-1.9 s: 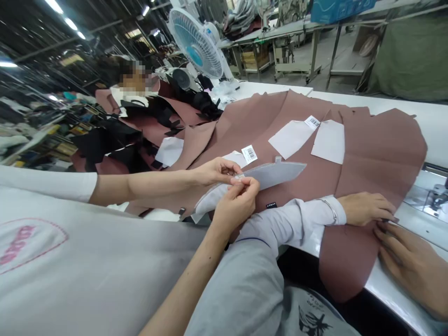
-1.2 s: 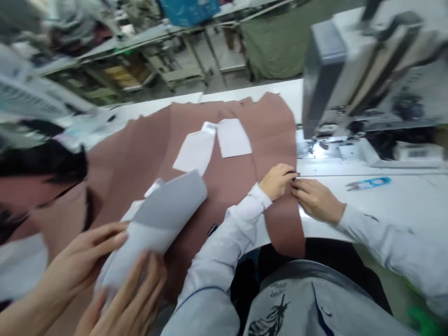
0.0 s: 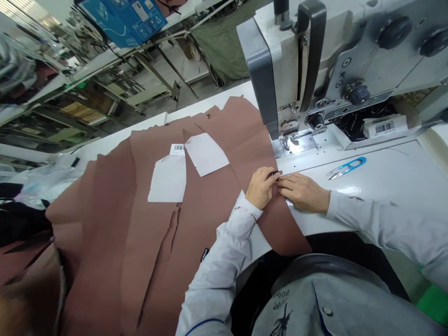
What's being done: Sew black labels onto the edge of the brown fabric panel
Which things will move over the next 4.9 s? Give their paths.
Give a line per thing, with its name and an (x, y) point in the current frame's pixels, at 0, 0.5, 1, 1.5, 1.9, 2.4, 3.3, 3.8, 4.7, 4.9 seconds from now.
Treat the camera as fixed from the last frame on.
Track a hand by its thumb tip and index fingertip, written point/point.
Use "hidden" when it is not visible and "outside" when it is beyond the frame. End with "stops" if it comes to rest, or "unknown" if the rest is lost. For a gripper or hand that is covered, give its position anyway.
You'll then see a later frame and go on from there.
brown fabric panel: (253, 157) (260, 149) (260, 145) (258, 146) (257, 145) (259, 146) (258, 147) (257, 144) (257, 133) (256, 132)
small black label: (276, 174) (285, 157) (287, 148) (288, 148) (288, 145) (287, 148) (286, 147) (285, 146) hidden hidden
left hand: (274, 179)/(281, 175) (285, 163)/(291, 159) (285, 157)/(290, 154) (285, 157)/(290, 154) (285, 155)/(290, 151) (284, 155)/(288, 156) (284, 159)/(289, 156) (281, 157)/(287, 153) (278, 149)/(282, 145) (277, 147)/(281, 144)
right hand: (285, 191)/(281, 194) (297, 174)/(291, 176) (295, 168)/(289, 170) (294, 168)/(289, 171) (293, 166)/(289, 169) (294, 169)/(287, 170) (293, 166)/(289, 170) (293, 167)/(286, 170) (291, 168)/(281, 162) (290, 169)/(281, 159)

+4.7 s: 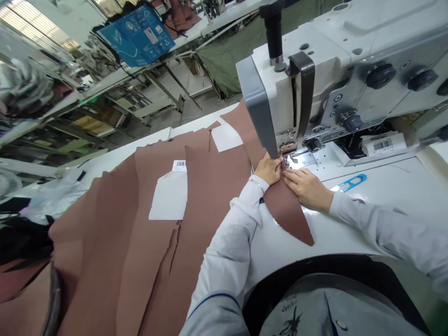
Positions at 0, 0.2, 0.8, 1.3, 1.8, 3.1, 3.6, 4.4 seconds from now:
brown fabric panel: (258, 149) (257, 148) (254, 142) (249, 168) (250, 182) stops
blue thread snips: (351, 183) (351, 183) (351, 183) (351, 183) (349, 186) (275, 196) (276, 190) (266, 213)
left hand: (280, 164)/(283, 160) (278, 162)/(282, 158) (278, 159)/(275, 148) (261, 205)/(261, 184) (273, 238)/(266, 214) (257, 233)/(262, 216) (257, 233)/(263, 214) (249, 229)/(251, 220)
right hand: (292, 184)/(283, 178) (291, 184)/(282, 175) (291, 185)/(283, 179) (318, 203)/(302, 194) (359, 189)/(346, 183) (275, 198)/(277, 193) (267, 193)/(273, 187) (261, 216)/(263, 211)

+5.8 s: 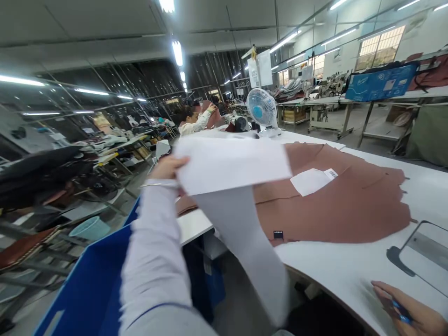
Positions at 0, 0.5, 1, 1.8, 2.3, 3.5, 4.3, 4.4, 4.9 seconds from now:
brown fabric panel: (333, 207) (333, 207) (333, 207) (334, 213) (387, 245) (407, 240) stops
blue thread snips: hidden hidden hidden (392, 296) (402, 328) outside (437, 324) stops
small black label: (278, 235) (278, 235) (278, 235) (278, 235) (381, 282) (407, 306) (406, 302) stops

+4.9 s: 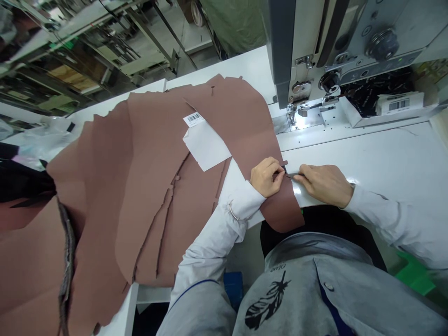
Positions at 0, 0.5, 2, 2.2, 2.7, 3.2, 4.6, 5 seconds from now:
brown fabric panel: (252, 144) (252, 143) (254, 134) (254, 134) (254, 134) (254, 134) (254, 141) (254, 141)
blue thread snips: (295, 175) (295, 173) (289, 162) (304, 152) (294, 154) (333, 144) (349, 149) (349, 149)
small black label: (284, 170) (285, 170) (274, 169) (273, 165) (276, 164) (265, 155) (278, 174) (279, 173)
left hand: (282, 171)/(282, 174) (281, 170)/(282, 173) (273, 160)/(277, 160) (274, 158)/(279, 148) (282, 156)/(281, 156) (266, 151)/(269, 145) (279, 172)/(285, 172) (278, 172)/(284, 172)
right hand: (296, 177)/(304, 177) (293, 179)/(298, 174) (294, 163)/(297, 162) (302, 157)/(305, 152) (292, 157)/(295, 153) (322, 148)/(326, 145) (290, 191)/(283, 188) (290, 191)/(282, 186)

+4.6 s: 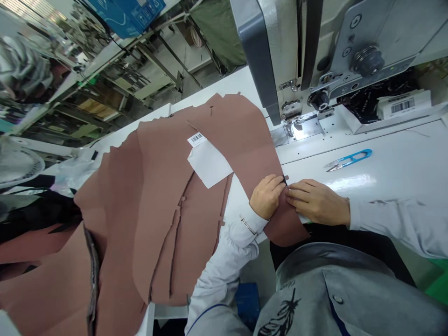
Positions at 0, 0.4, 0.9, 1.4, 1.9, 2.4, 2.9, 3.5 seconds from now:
brown fabric panel: (252, 159) (252, 159) (252, 159) (251, 158) (251, 158) (251, 157) (261, 140) (261, 133)
small black label: (284, 181) (284, 181) (283, 180) (284, 181) (284, 181) (283, 180) (291, 150) hidden
left hand: (281, 187)/(287, 186) (280, 187)/(286, 186) (279, 185)/(286, 185) (281, 187)/(286, 186) (280, 187)/(286, 186) (284, 195)/(287, 186) (292, 166)/(294, 156) unknown
right hand: (293, 207)/(286, 203) (293, 207)/(285, 201) (293, 206)/(286, 203) (293, 207)/(285, 203) (292, 207)/(289, 205) (294, 201)/(290, 203) (303, 167)/(296, 171) (301, 159)/(295, 163)

